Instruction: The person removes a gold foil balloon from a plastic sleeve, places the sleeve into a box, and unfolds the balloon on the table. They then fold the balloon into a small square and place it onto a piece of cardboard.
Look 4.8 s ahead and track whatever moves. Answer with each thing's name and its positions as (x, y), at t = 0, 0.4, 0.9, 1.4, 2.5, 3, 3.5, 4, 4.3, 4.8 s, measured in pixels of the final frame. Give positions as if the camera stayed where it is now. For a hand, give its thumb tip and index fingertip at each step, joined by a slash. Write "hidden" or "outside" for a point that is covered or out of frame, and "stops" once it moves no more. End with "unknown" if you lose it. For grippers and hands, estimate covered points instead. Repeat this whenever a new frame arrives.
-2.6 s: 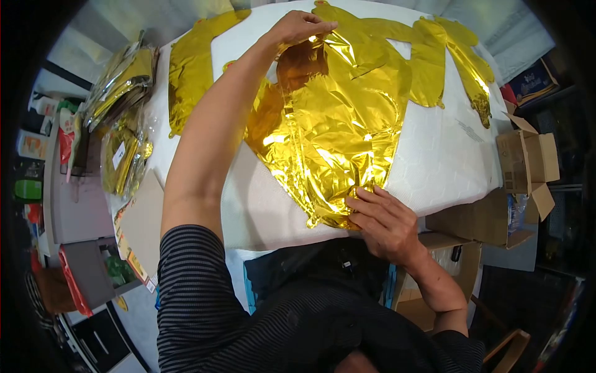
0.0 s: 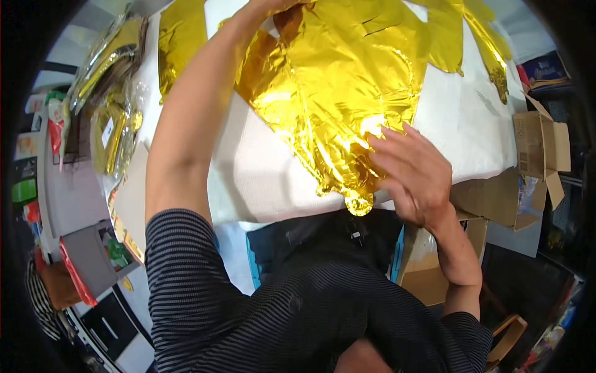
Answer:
large gold foil balloon: (337, 93) (332, 87) (343, 71) (338, 81) (359, 89) (354, 98) (356, 102) (359, 83) (355, 83) (354, 89)
left hand: outside (308, 0)/outside (265, 12)/(261, 14) (234, 76)/(241, 89) (300, 118)/(302, 66) (321, 142)/(318, 86) (323, 115)/(319, 64) (323, 83)/(315, 42) stops
right hand: (378, 162)/(377, 140) (338, 106)/(335, 72) (337, 109)/(341, 79) (336, 109)/(340, 83) (337, 108)/(339, 78) (336, 106)/(339, 77) (336, 105)/(337, 77) (336, 107)/(338, 79) (342, 97)/(339, 75) (343, 167)/(314, 143)

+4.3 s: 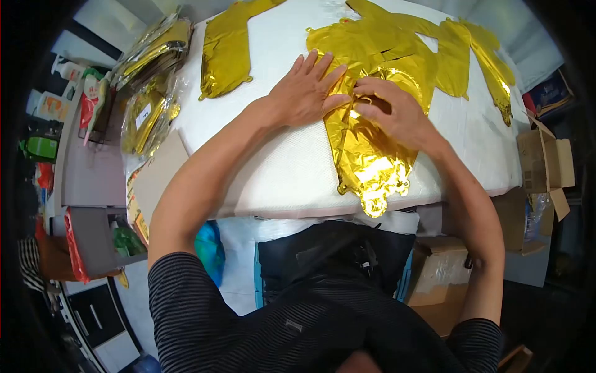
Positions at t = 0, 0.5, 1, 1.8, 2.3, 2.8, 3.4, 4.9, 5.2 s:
right hand: (361, 110)/(360, 92) (359, 172)/(335, 147) (356, 177)/(339, 149) (428, 45)/(435, 59) (416, 38)/(435, 58) (396, 41)/(411, 44) (338, 31)/(346, 34) (357, 33)/(354, 26) (351, 39)/(347, 28)

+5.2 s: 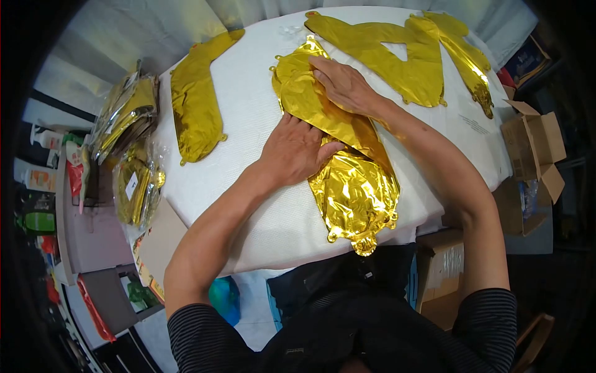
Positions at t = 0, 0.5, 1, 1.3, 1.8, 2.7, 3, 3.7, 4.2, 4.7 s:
right hand: (316, 72)/(310, 59) (315, 68)/(311, 52) (364, 84)/(351, 61) (362, 120)/(348, 95) (346, 126)/(335, 99) (338, 122)/(330, 97) (364, 85)/(350, 62) (353, 133)/(339, 102) (355, 80)/(358, 70) (327, 68)/(337, 66)

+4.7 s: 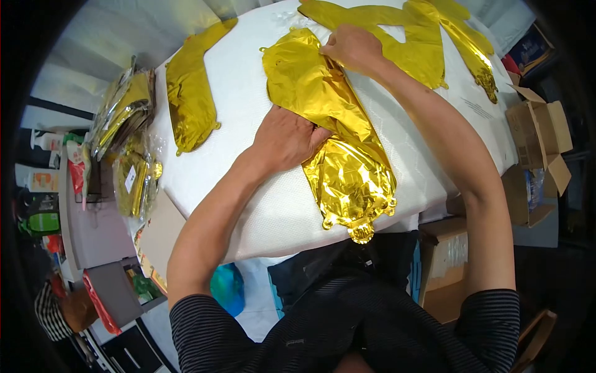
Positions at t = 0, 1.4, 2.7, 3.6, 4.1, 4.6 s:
large gold foil balloon: (332, 129) (332, 128) (327, 127) (331, 129) (336, 141) (336, 143)
left hand: (330, 130)/(331, 99) (330, 130)/(328, 101) (290, 143)/(301, 121) unknown
right hand: (321, 52)/(332, 49) (346, 98)/(335, 77) (331, 122)/(321, 94) (357, 101)/(337, 86) (409, 156)/(389, 155) (412, 177)/(403, 171)

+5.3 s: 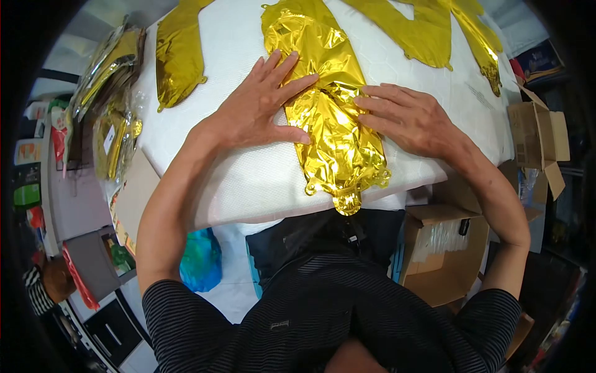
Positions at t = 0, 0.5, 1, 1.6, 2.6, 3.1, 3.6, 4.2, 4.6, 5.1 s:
large gold foil balloon: (326, 95) (327, 97) (326, 97) (326, 88) (307, 39) (309, 34) (311, 38) (315, 40) (316, 38) (312, 40)
right hand: (384, 125)/(369, 115) (381, 120)/(367, 112) (393, 135)/(389, 130) (369, 111)/(351, 97) (325, 33)/(343, 53) (339, 44)/(345, 43) (356, 69)/(348, 36) (360, 79)/(371, 73) (356, 72)/(359, 75) (350, 64)/(356, 69)

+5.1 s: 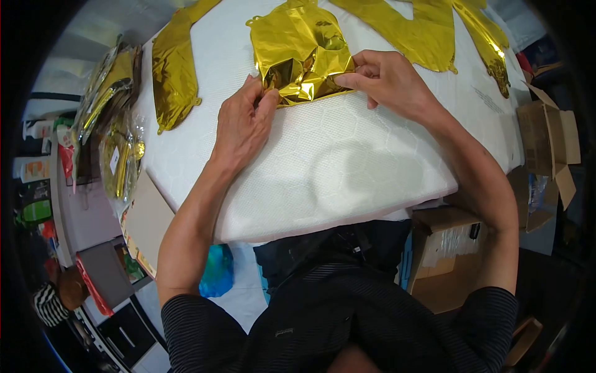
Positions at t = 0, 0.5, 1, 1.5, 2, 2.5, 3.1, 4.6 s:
large gold foil balloon: (302, 54) (299, 56) (295, 57) (299, 58) (296, 60) (292, 53) (289, 54) (296, 64)
left hand: (274, 92)/(263, 105) (269, 86)/(251, 66) (273, 62)/(247, 52) (267, 65)/(250, 50) (264, 66)/(247, 50) (306, 123)/(307, 75) (322, 146)/(306, 81) (313, 76)/(322, 45)
right hand: (344, 77)/(351, 80) (342, 73)/(355, 82) (341, 71)/(355, 81) (338, 66)/(354, 80) (337, 62)/(348, 73) (336, 61)/(344, 72) (334, 60)/(343, 70) (342, 71)/(348, 68)

